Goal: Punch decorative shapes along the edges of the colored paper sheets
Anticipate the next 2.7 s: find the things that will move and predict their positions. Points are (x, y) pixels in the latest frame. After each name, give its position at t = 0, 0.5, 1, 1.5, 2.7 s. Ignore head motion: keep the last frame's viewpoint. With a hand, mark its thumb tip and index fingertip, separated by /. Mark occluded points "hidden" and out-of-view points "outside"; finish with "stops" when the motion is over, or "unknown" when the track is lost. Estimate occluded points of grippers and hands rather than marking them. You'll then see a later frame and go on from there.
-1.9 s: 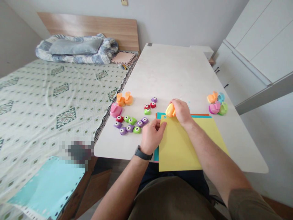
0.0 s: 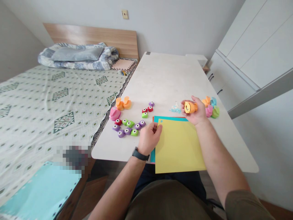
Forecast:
orange craft punch: (190, 108) (185, 109) (186, 107) (186, 107) (207, 109)
right hand: (191, 96)/(183, 103) (192, 98)/(186, 103) (191, 99)/(187, 103) (191, 100)/(186, 102) (209, 99)/(212, 105)

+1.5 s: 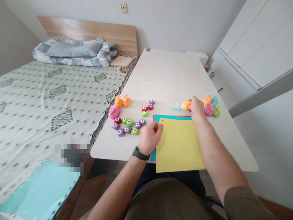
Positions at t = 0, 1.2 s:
orange craft punch: (187, 106) (209, 107)
right hand: (192, 98)/(188, 101) (212, 97)/(214, 104)

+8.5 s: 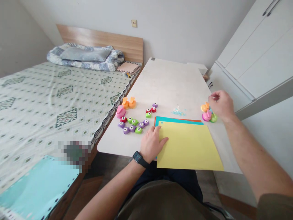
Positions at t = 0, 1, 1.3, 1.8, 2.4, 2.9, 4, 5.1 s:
orange craft punch: (132, 103) (130, 103) (130, 104) (148, 97) (175, 114) (177, 112) (173, 118) (172, 119)
left hand: (166, 138)/(162, 128) (164, 135)/(160, 134) (163, 135)/(161, 135) (164, 136)/(159, 126) (167, 133)/(163, 126) (171, 123)/(169, 129) (168, 123)/(163, 131) (168, 124)/(165, 130)
right hand: (211, 98)/(212, 96) (127, 101)/(133, 99) (126, 103)/(132, 101) (149, 95)/(154, 95) (178, 106)/(173, 108) (180, 106)/(176, 107) (174, 110)/(171, 115) (174, 109)/(169, 117)

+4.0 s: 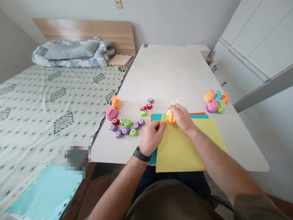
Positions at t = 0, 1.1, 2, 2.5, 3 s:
orange craft punch: (171, 116) (169, 117) (169, 118) (173, 112) (186, 107)
right hand: (171, 106)/(169, 112) (171, 105)/(167, 115) (171, 106)/(167, 114) (177, 103)/(171, 109) (192, 96)/(185, 101)

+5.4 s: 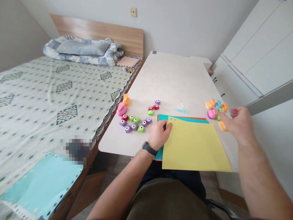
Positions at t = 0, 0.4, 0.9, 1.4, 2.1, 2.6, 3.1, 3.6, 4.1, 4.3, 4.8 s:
pink craft punch: (122, 109) (122, 109) (122, 109) (120, 108) (178, 109) (185, 112) (182, 115) (180, 117) (179, 120) stops
right hand: (217, 112)/(227, 108) (173, 105)/(175, 99) (127, 103)/(123, 99) (121, 108)/(120, 107) (185, 108)/(185, 104) (190, 111)/(190, 103) (183, 108)/(182, 107) (180, 108)/(179, 112) (180, 111)/(180, 113) (180, 114)/(179, 114) (179, 111)/(176, 117)

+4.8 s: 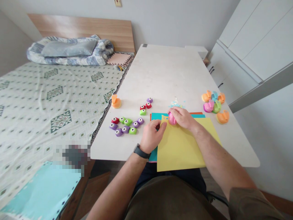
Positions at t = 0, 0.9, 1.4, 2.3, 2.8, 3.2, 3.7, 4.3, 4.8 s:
pink craft punch: (172, 118) (175, 116) (175, 116) (174, 117) (174, 117) (173, 118) (173, 116) (183, 109) (189, 109)
right hand: (171, 109)/(168, 115) (172, 106)/(173, 115) (173, 106)/(173, 115) (173, 105)/(172, 114) (174, 105)/(171, 114) (174, 106)/(172, 114) (173, 107)/(171, 114) (188, 100)/(182, 106) (192, 97)/(187, 102)

